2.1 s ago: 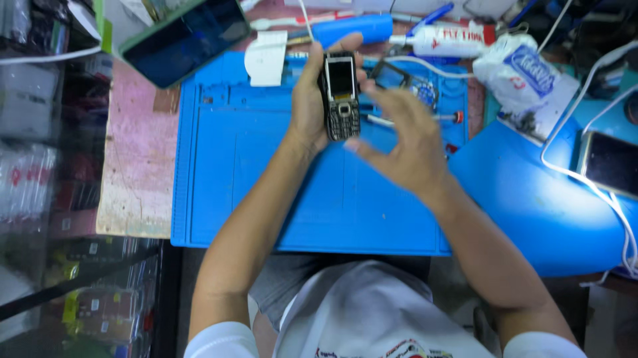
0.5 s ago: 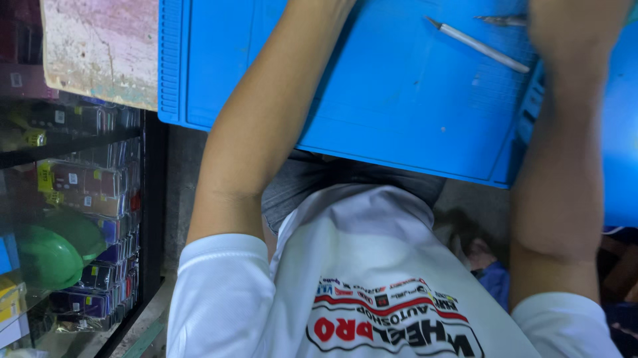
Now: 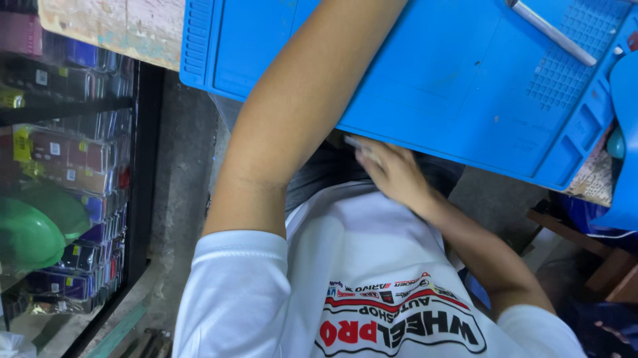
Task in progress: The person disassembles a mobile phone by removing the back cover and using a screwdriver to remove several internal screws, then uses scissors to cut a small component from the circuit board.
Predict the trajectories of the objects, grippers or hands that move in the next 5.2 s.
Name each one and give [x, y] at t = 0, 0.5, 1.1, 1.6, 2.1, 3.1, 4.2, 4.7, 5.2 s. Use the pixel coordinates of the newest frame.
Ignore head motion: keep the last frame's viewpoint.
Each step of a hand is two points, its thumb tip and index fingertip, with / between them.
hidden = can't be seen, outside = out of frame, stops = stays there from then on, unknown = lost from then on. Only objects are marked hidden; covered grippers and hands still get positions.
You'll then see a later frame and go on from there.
green phone circuit board: hidden hidden outside [436, 103] [479, 107] [461, 119] [472, 115] [410, 88] [461, 100]
black phone back housing: hidden hidden outside [436, 97] [489, 76] [480, 95] [489, 73] [514, 75] [484, 53]
small white-framed phone screen: hidden hidden outside [434, 69] [508, 55] [496, 79] [514, 82] [431, 35] [492, 79]
right hand: [355, 156]/[352, 136] [385, 243]/[369, 237] outside [428, 147]/[444, 134] [493, 123]/[478, 107] [456, 128]/[451, 105] [462, 127]/[476, 108] [522, 100]/[508, 79] [469, 106]/[536, 73]

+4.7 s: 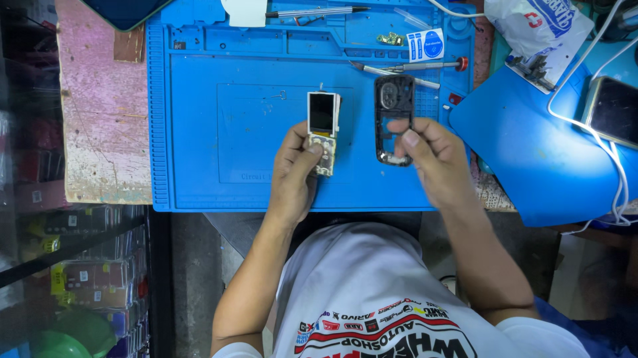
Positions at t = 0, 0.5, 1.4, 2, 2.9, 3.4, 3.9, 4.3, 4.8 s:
green phone circuit board: [321, 148] [352, 148] [298, 129] [258, 116] [336, 159] [328, 160] [327, 161] [323, 159] [345, 162]
black phone back housing: [394, 119] [369, 112] stops
small white-framed phone screen: [321, 112] [363, 130] [521, 121] hidden hidden hidden hidden hidden hidden
small round black speaker: hidden hidden hidden hidden [360, 159] [348, 155] [347, 154] [332, 158] [357, 153]
left hand: [321, 144]/[328, 122] [354, 162]/[351, 128] [287, 134]/[292, 116] [247, 119]/[256, 107] [332, 177]/[325, 138] [329, 179]/[326, 143] [331, 178]/[326, 152] [324, 170]/[323, 163] [336, 156]/[344, 152]
right hand: [403, 135]/[392, 123] [361, 150]/[380, 122] [516, 121]/[497, 134] [298, 193]/[300, 186] [366, 164]/[366, 138] [349, 169]/[354, 145] [348, 162]/[355, 142] [331, 170]/[339, 144] [357, 160]/[358, 140]

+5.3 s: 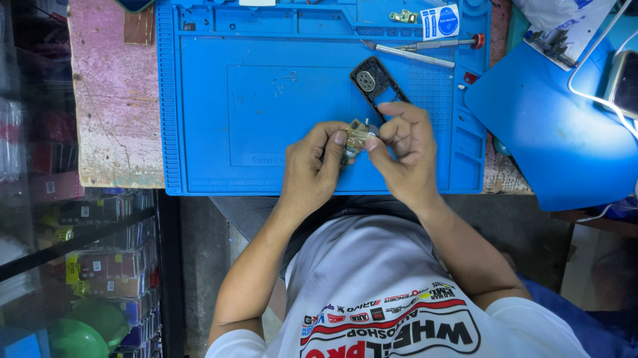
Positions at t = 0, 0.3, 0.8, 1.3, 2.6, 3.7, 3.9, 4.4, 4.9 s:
green phone circuit board: [355, 141] [339, 139] [346, 127] [307, 109] [329, 96] [321, 127] [330, 138] [329, 127] hidden
left hand: [340, 133]/[348, 130] [328, 121]/[341, 116] [349, 140]/[349, 128] [293, 99]/[303, 93] [300, 104]/[306, 78] [334, 128]/[329, 113] [335, 133]/[328, 125] [338, 123]/[328, 125] [338, 121]/[325, 131]
right hand: [371, 138]/[383, 114] [366, 143]/[362, 130] [362, 141]/[370, 140] [340, 265]/[339, 256] [349, 98]/[334, 91] [341, 120]/[344, 111] [342, 131]/[345, 121] [348, 122]/[348, 111] [343, 125]/[353, 121]

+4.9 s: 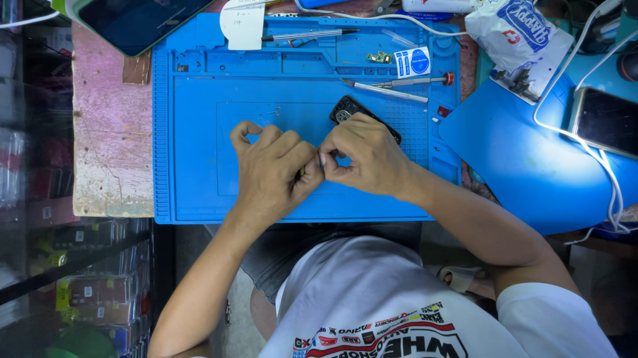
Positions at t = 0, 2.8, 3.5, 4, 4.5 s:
green phone circuit board: hidden [305, 151] [306, 138] [300, 144] [300, 146]
scissors with black and green handles: hidden hidden [399, 166] [364, 226] [314, 215]
left hand: [318, 156]/[306, 165] [290, 153]/[293, 145] [285, 164]/[285, 153] [278, 172]/[273, 161] [278, 178]/[271, 164]
right hand: [323, 158]/[332, 155] outside [403, 191]/[420, 189] [373, 263]/[360, 254] [320, 242]/[321, 247]

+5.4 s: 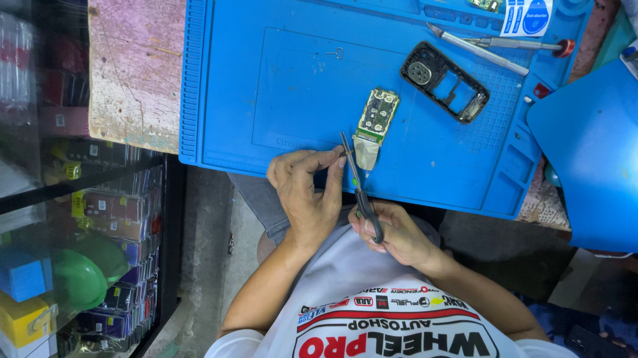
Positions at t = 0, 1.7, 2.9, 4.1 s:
green phone circuit board: [374, 126] [380, 135] [394, 148] [398, 162]
scissors with black and green handles: [360, 191] [526, 177] [524, 81] [524, 81]
right hand: [369, 225]/[358, 227] [519, 211]/[551, 207] [435, 152]/[441, 137] [447, 160]/[438, 158]

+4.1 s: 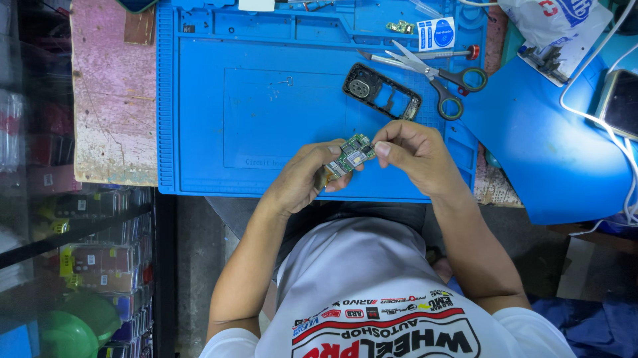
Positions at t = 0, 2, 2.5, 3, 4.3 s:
green phone circuit board: [349, 158] [318, 34] hidden hidden hidden
black phone back housing: [382, 93] [382, 93] [382, 93] [419, 89] hidden
left hand: [335, 148]/[359, 164] [345, 2]/[340, 23] unknown
right hand: [382, 146]/[376, 146] [472, 229]/[491, 219] [483, 203]/[510, 183] [429, 142]/[444, 123] [442, 153]/[450, 139]

